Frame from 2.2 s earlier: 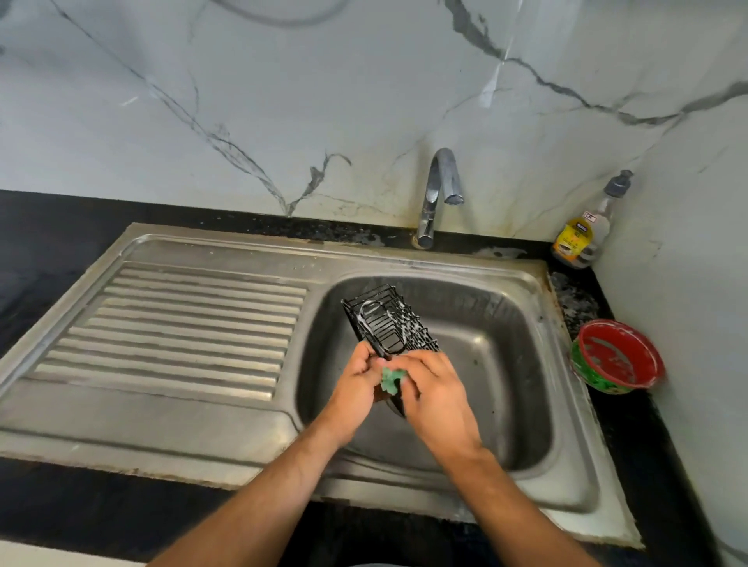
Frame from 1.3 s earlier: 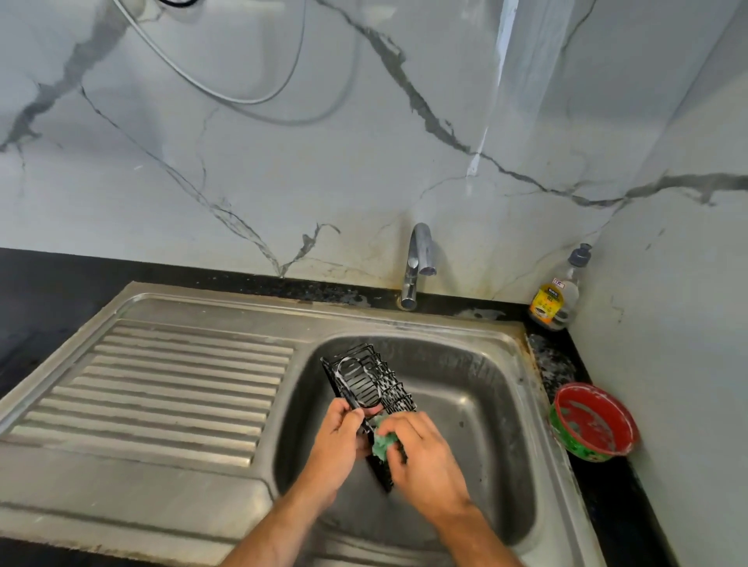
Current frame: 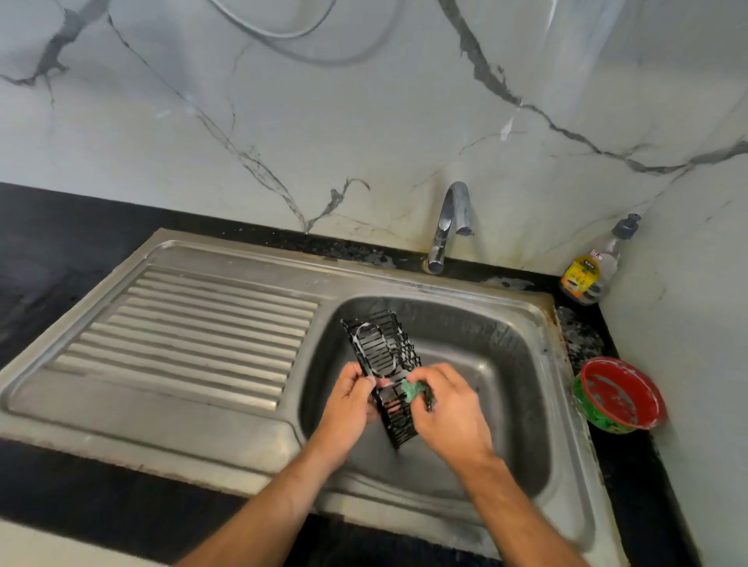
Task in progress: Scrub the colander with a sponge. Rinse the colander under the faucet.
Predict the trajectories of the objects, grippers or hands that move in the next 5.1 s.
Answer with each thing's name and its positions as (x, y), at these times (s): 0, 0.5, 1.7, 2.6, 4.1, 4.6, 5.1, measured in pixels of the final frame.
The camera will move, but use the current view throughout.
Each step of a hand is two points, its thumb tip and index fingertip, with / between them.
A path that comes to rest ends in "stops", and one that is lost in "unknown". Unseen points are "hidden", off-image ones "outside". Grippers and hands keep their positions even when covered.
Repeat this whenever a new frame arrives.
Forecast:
black wire basket colander: (387, 372) (376, 384) (371, 377) (378, 381) (489, 382) (449, 361) (418, 346)
green sponge: (413, 390) (420, 396) (379, 428) (368, 421) (621, 366) (620, 375) (620, 375)
left hand: (373, 379)/(377, 382) (360, 396)/(364, 401) (356, 396)/(355, 401) (344, 394)/(352, 398) (485, 350)/(487, 352) (442, 341)/(447, 348) (387, 315)/(406, 329)
right hand: (420, 395)/(407, 379) (425, 406)/(418, 393) (389, 439)/(374, 431) (382, 427)/(370, 405) (641, 365)/(642, 367) (629, 361)/(625, 350) (482, 297)/(480, 290)

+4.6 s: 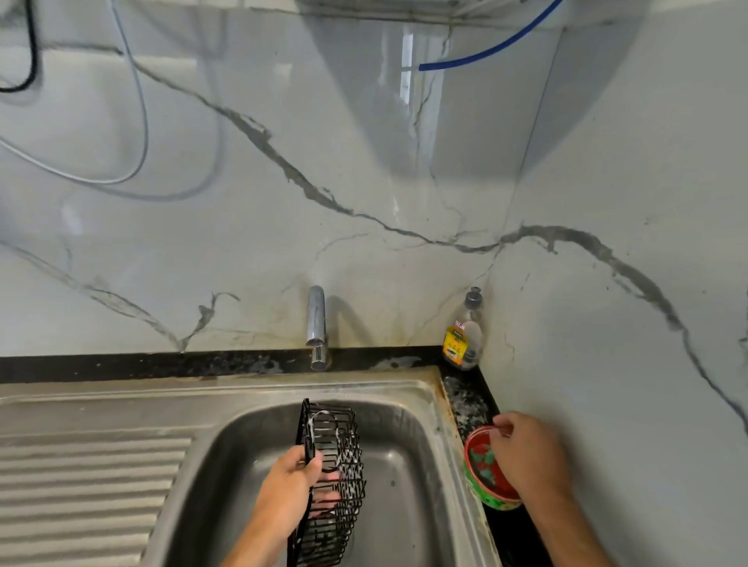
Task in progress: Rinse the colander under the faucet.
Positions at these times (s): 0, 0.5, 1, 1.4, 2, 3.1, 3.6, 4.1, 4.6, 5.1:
black wire basket colander: (328, 482) (300, 468) (290, 450) (288, 445) (292, 448) (333, 433) (338, 436) (306, 445) (300, 447) (295, 449)
left hand: (319, 460)/(325, 466) (264, 439)/(283, 453) (260, 419)/(266, 436) (264, 416)/(269, 432) (277, 404)/(285, 417) (308, 375)/(323, 391) (311, 377)/(324, 396) (284, 394)/(298, 392) (279, 398)/(295, 392) (276, 401)/(292, 395)
right hand: (496, 433)/(493, 420) (356, 396)/(355, 388) (302, 357)/(306, 357) (291, 365)/(295, 364) (314, 414)/(319, 403) (370, 401)/(365, 405) (372, 402)/(370, 408) (336, 398)/(338, 412) (324, 394)/(327, 391) (324, 395)/(341, 381)

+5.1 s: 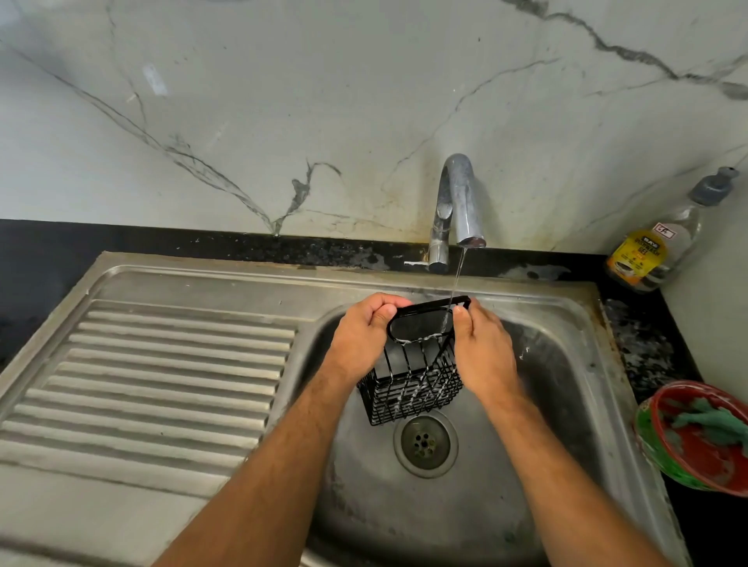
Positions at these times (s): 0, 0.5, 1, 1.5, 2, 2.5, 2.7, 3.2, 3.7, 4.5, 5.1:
black wire basket colander: (413, 365) (419, 361) (434, 355) (434, 355) (416, 360) (415, 366) (423, 369) (415, 356) (414, 362) (417, 359) (422, 366)
left hand: (389, 307)/(411, 304) (407, 294)/(426, 295) (434, 274)/(449, 280) (438, 269)/(448, 275) (388, 286)/(403, 288) (378, 308)/(398, 307) (411, 310)/(425, 307) (398, 312)/(417, 304) (403, 305)/(400, 319) (404, 298)/(391, 319) (408, 311)/(393, 331)
right hand: (452, 308)/(469, 291) (437, 330)/(437, 304) (434, 329)/(446, 298) (441, 337)/(454, 306) (431, 307)/(437, 276) (429, 317)/(443, 284) (442, 326)/(441, 316) (446, 324)/(452, 295) (427, 347)/(447, 322) (454, 337)/(464, 314) (463, 340)/(485, 325)

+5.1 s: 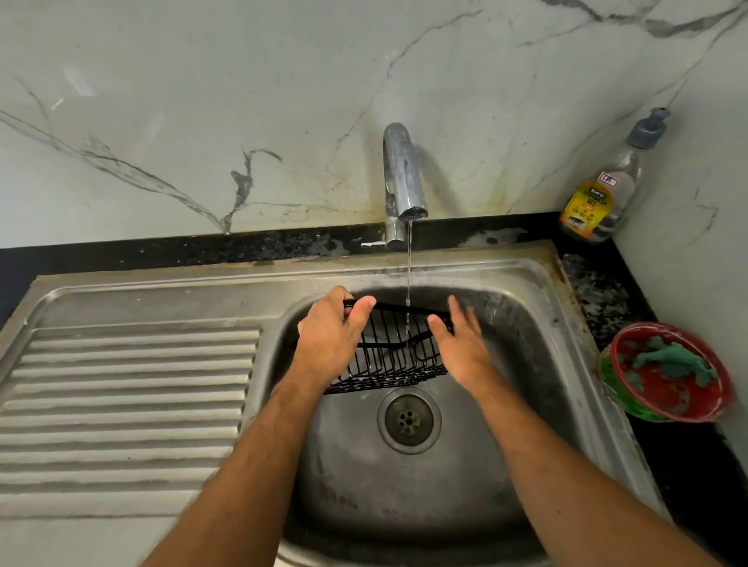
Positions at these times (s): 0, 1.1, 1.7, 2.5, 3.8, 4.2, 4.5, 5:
black wire basket colander: (389, 347) (382, 369) (393, 339) (377, 349) (396, 359) (389, 337) (400, 331) (396, 345)
left hand: (368, 294)/(356, 316) (346, 361)/(350, 368) (372, 280)/(389, 287) (364, 286)/(367, 295) (349, 320)/(358, 286) (328, 330)/(342, 318) (338, 317)/(345, 311) (319, 338)/(329, 334)
right hand: (429, 315)/(451, 297) (379, 347)/(433, 283) (371, 341)/(395, 282) (393, 294)/(401, 259) (378, 278)/(386, 268) (376, 389)/(409, 317) (355, 339)/(378, 280) (345, 345)/(349, 303)

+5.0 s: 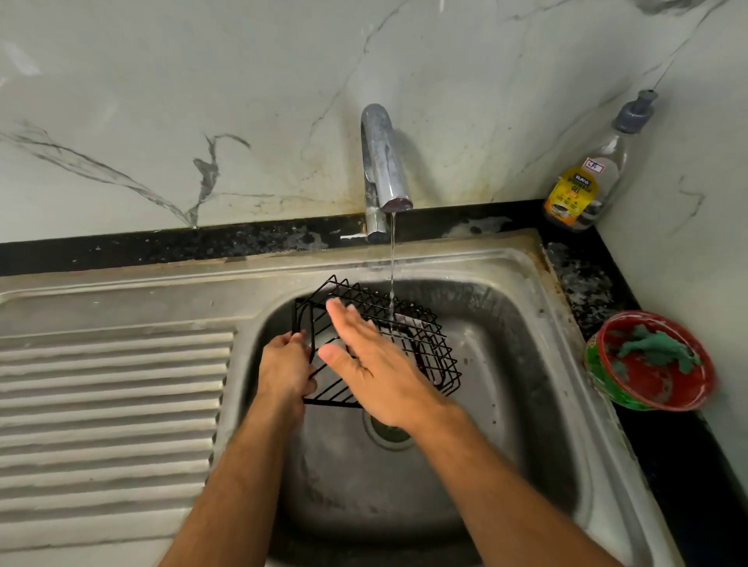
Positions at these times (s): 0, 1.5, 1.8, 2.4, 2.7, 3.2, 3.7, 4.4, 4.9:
black wire basket colander: (380, 341) (373, 354) (358, 356) (370, 357) (358, 359) (353, 355) (353, 353) (349, 354) (365, 345)
left hand: (297, 337)/(308, 332) (295, 358)/(302, 355) (294, 356)/(292, 362) (294, 353)/(294, 361) (300, 354)/(303, 352) (292, 349)/(301, 342) (290, 348)/(296, 342) (287, 352)/(292, 343) (296, 344)/(309, 348)
right hand: (325, 348)/(328, 301) (299, 348)/(297, 319) (384, 320)/(397, 308) (309, 337)/(317, 300) (381, 325)/(393, 301) (394, 328)/(394, 307) (399, 316)/(403, 308) (371, 415)/(375, 326) (398, 351)/(386, 315)

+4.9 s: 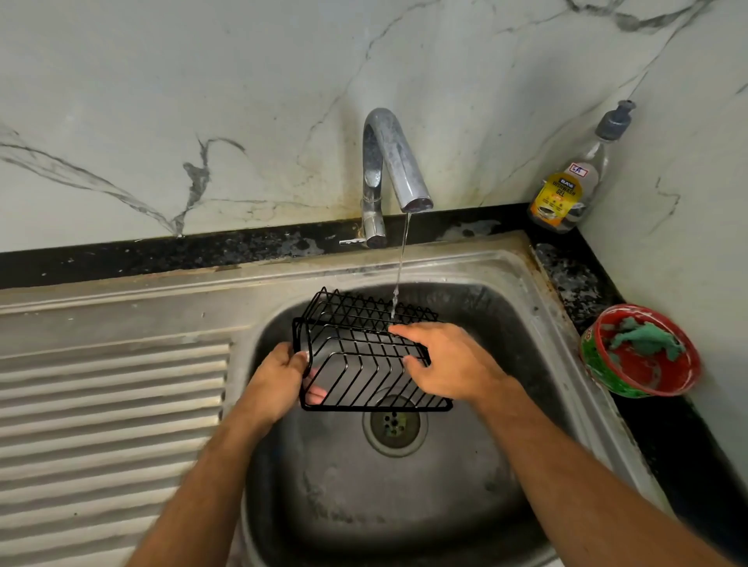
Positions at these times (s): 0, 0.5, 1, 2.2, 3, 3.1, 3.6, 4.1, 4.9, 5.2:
black wire basket colander: (368, 351) (377, 352) (392, 339) (402, 338) (374, 332) (369, 333) (382, 342) (379, 353) (374, 354) (378, 369)
left hand: (296, 353)/(309, 356) (311, 355)/(332, 367) (326, 357)/(314, 327) (389, 300)/(371, 304) (349, 307)/(329, 308) (345, 306)/(327, 309) (357, 316)/(338, 314) (364, 349)/(352, 330) (371, 381)/(367, 353) (346, 397)/(351, 366)
right hand: (403, 355)/(388, 319) (419, 353)/(400, 312) (422, 310)/(383, 298) (413, 245)/(373, 279) (400, 262)/(375, 293) (403, 279)/(392, 308) (391, 284)/(372, 304) (375, 300)/(354, 292) (369, 344)/(372, 279) (356, 370)/(368, 298)

